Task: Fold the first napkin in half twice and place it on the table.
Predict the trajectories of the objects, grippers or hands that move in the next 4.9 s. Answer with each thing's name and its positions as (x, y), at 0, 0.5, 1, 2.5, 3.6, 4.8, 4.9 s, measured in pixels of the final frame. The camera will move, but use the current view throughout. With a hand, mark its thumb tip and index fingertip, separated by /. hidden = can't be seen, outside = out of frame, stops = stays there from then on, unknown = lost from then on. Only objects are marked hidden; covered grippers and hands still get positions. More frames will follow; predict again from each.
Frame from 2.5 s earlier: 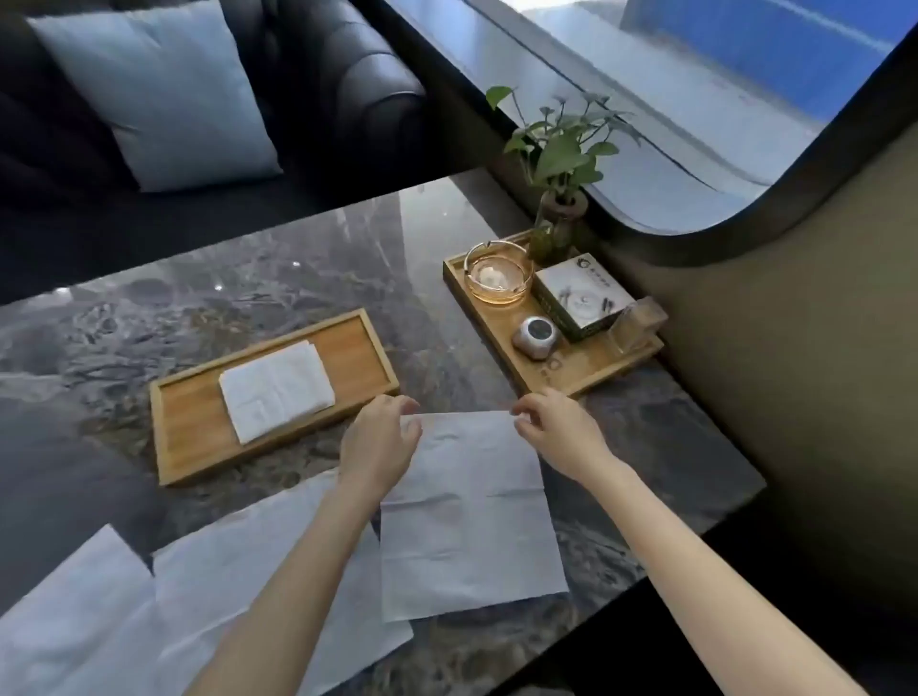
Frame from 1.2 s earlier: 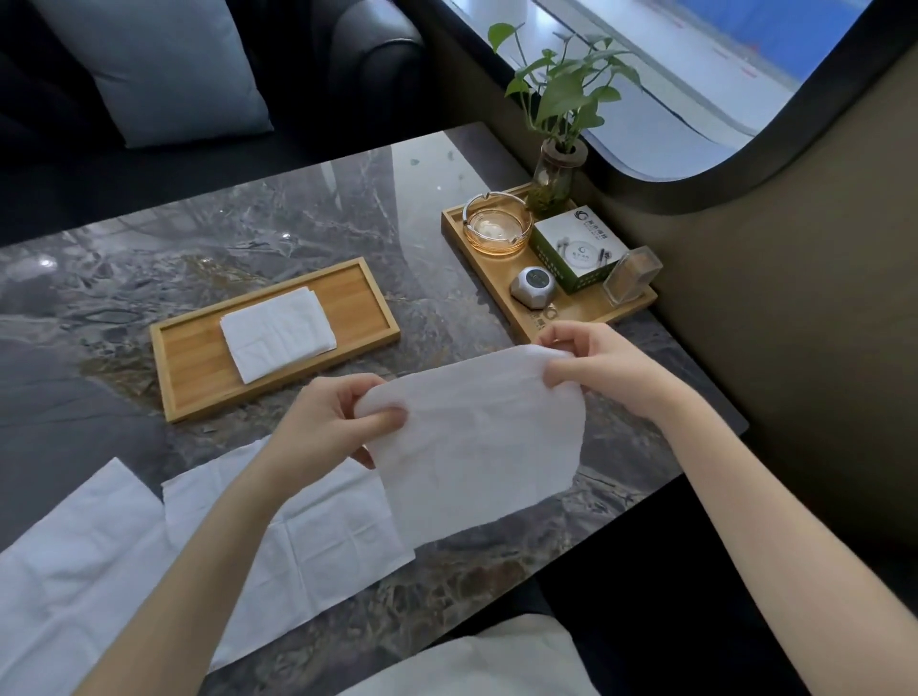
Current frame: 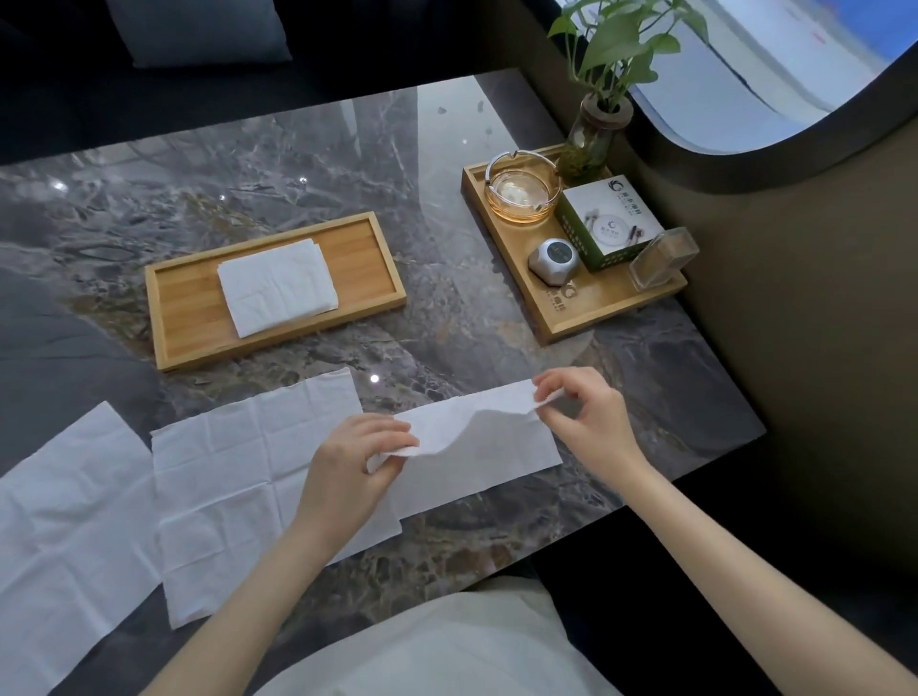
white paper napkin: (470, 445) (469, 447) (469, 441) (474, 447) (496, 355) (456, 420) (458, 419)
left hand: (403, 458)/(416, 445) (408, 522)/(413, 485) (460, 462)/(447, 410) (522, 382)/(518, 372) (466, 385)/(480, 369) (420, 422)/(398, 397) (438, 431)/(422, 393)
right hand: (539, 407)/(538, 401) (562, 452)/(542, 433) (476, 443)/(482, 396) (556, 435)/(559, 435) (543, 387)/(542, 376) (487, 383)/(492, 379) (484, 391)/(479, 375)

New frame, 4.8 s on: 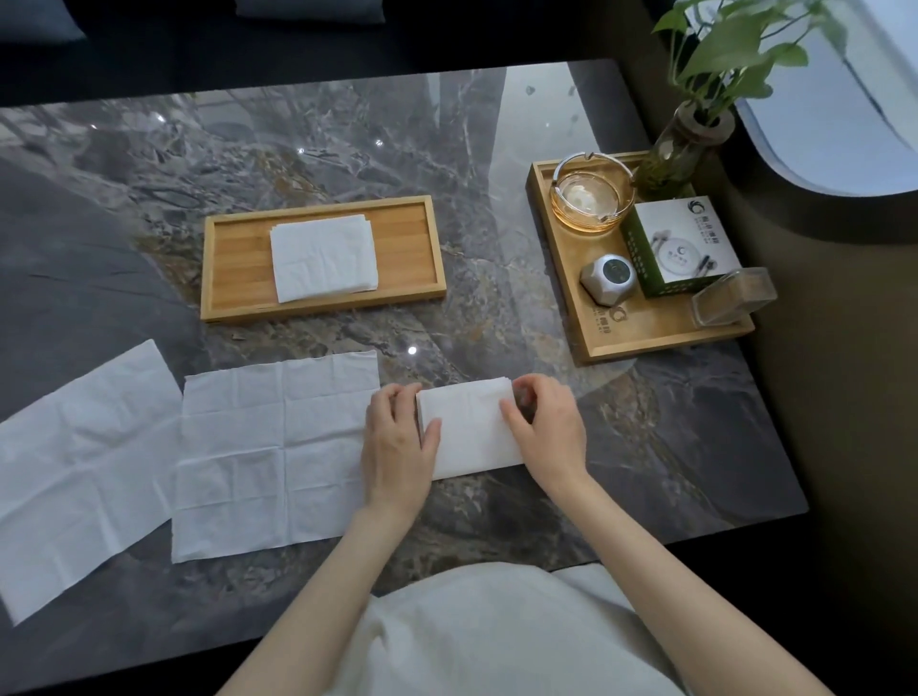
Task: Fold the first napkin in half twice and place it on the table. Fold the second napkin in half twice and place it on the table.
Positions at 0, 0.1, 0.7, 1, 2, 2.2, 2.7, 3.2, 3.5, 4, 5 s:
white paper napkin: (470, 426) (472, 426) (463, 404) stops
white paper napkin: (281, 449) (281, 449) (281, 449) (281, 449) (281, 449) (285, 449) (276, 454) (275, 459) (269, 437) (228, 392) (301, 448)
left hand: (434, 420)/(417, 390) (450, 434)/(442, 392) (466, 498)/(452, 455) (468, 493)/(450, 447) (345, 484)/(332, 431) (341, 511)/(339, 469) (319, 451)/(324, 406) (310, 378)/(326, 341) (256, 357)/(264, 334) (112, 367)/(103, 350) (211, 404)/(211, 397)
right hand: (510, 395)/(516, 391) (504, 404)/(503, 385) (477, 491)/(481, 438) (483, 482)/(484, 432) (368, 381)/(372, 362) (366, 377)/(374, 348) (346, 384)/(348, 387) (325, 426)/(343, 378) (367, 443)/(390, 447) (355, 354)/(363, 358) (382, 375)/(369, 373)

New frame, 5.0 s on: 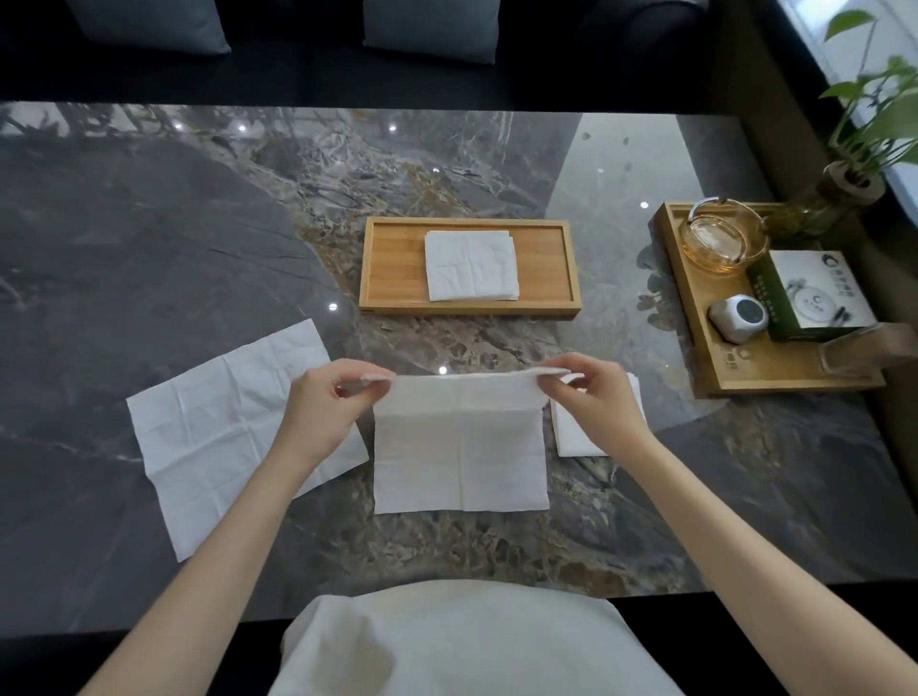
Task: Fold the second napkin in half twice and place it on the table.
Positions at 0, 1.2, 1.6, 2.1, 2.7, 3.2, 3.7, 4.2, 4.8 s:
white paper napkin: (460, 435) (464, 464) (467, 460) (467, 460) (467, 460) (464, 462) (473, 449) (483, 353) (461, 448)
left hand: (387, 382)/(395, 375) (439, 473)/(438, 416) (457, 472)/(452, 420) (457, 476)/(452, 420) (456, 454)/(447, 406) (533, 419)/(532, 411) (507, 384)/(512, 378) (448, 337)/(451, 320) (420, 445)/(425, 433)
right hand: (539, 377)/(531, 373) (523, 470)/(513, 431) (506, 473)/(515, 419) (499, 538)/(499, 486) (542, 522)/(534, 476) (546, 504)/(555, 505) (542, 440)/(548, 418) (516, 356)/(517, 347) (500, 440)/(499, 443)

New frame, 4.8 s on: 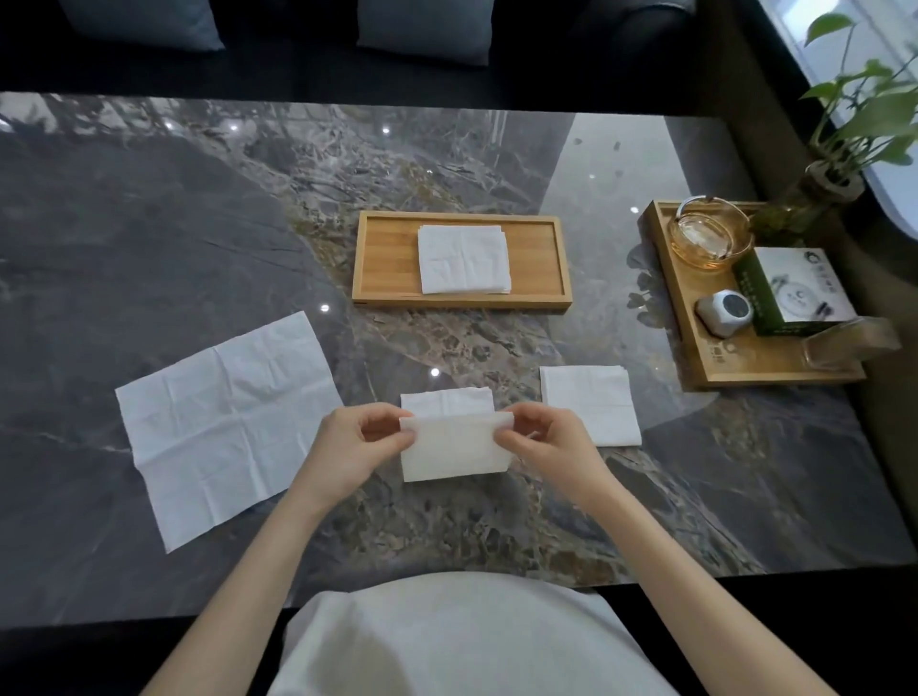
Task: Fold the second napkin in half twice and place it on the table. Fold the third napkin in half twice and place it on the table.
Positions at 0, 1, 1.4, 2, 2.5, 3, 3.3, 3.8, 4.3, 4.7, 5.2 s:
white paper napkin: (453, 438) (449, 430) (454, 407) stops
white paper napkin: (234, 423) (234, 423) (234, 423) (234, 423) (234, 423) (234, 423) (229, 417) (196, 423) (182, 433) (131, 418) (177, 427)
left hand: (412, 434)/(418, 422) (434, 454)/(423, 409) (444, 495)/(430, 454) (441, 444)/(431, 399) (427, 395)/(434, 387) (274, 431)/(269, 382) (268, 455)/(260, 403) (229, 417)/(225, 351) (183, 356)/(188, 349) (85, 378)/(87, 367) (136, 343)/(134, 331)
right hand: (492, 430)/(491, 432) (471, 449)/(478, 400) (466, 505)/(469, 456) (482, 459)/(480, 414) (467, 387)/(465, 385) (338, 413)/(353, 412) (323, 432)/(350, 418) (280, 416)/(273, 410) (247, 391)/(224, 383) (228, 386)/(235, 381) (268, 347)/(266, 345)

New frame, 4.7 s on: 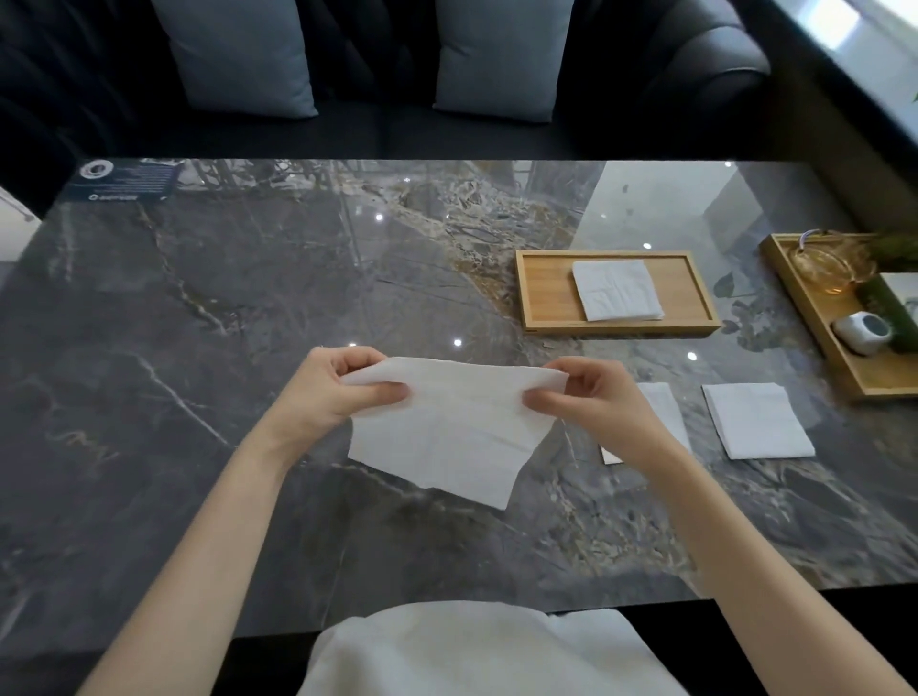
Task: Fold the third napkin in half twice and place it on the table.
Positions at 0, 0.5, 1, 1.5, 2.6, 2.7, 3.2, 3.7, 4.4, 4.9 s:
white paper napkin: (452, 426) (452, 438) (455, 445) (458, 484) (461, 482) (461, 481) (461, 481) (461, 481) (459, 480) (495, 397)
left hand: (412, 392)/(407, 384) (405, 365)/(402, 355) (408, 389)/(406, 380) (397, 485)/(406, 474) (459, 486)/(459, 438) (446, 488)/(442, 441) (429, 495)/(415, 452) (435, 483)/(426, 448) (511, 430)/(508, 425) (491, 357)/(491, 348)
right hand: (521, 398)/(525, 393) (516, 367)/(517, 365) (515, 384)/(512, 385) (524, 472)/(522, 467) (481, 480)/(489, 431) (508, 478)/(516, 431) (475, 536)/(477, 497) (541, 518)/(536, 494) (539, 492)/(544, 506) (529, 381)/(531, 381)

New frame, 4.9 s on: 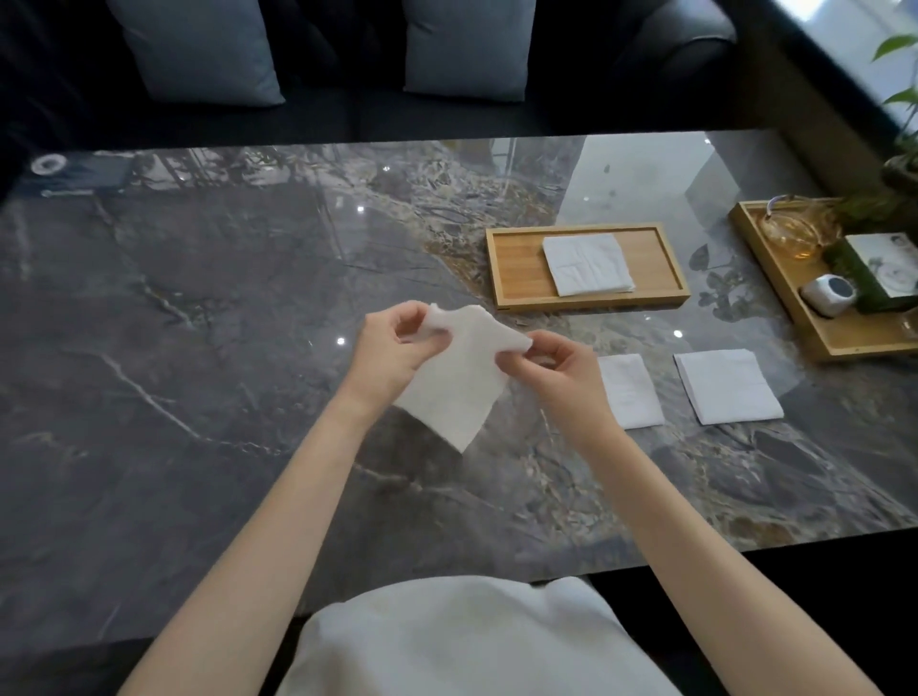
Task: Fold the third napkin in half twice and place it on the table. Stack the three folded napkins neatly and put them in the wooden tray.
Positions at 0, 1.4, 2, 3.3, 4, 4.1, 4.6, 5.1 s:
white paper napkin: (625, 390) (625, 390) (625, 390) (625, 390) (625, 390) (625, 390) (615, 396) (604, 401)
white paper napkin: (459, 373) (457, 429) (459, 430) (463, 430) (608, 402) (617, 396) stops
left hand: (455, 333)/(452, 323) (425, 407)/(408, 400) (424, 446)/(410, 399) (425, 487)/(430, 460) (572, 380)/(576, 373) (579, 383)/(582, 382) (572, 380)/(566, 382) (574, 375)/(561, 372)
right hand: (494, 356)/(496, 355) (491, 406)/(495, 400) (489, 453)/(501, 407) (498, 460)/(501, 468) (639, 397)/(643, 402) (647, 389)/(652, 395) (640, 385)/(645, 395) (648, 376)/(656, 372)

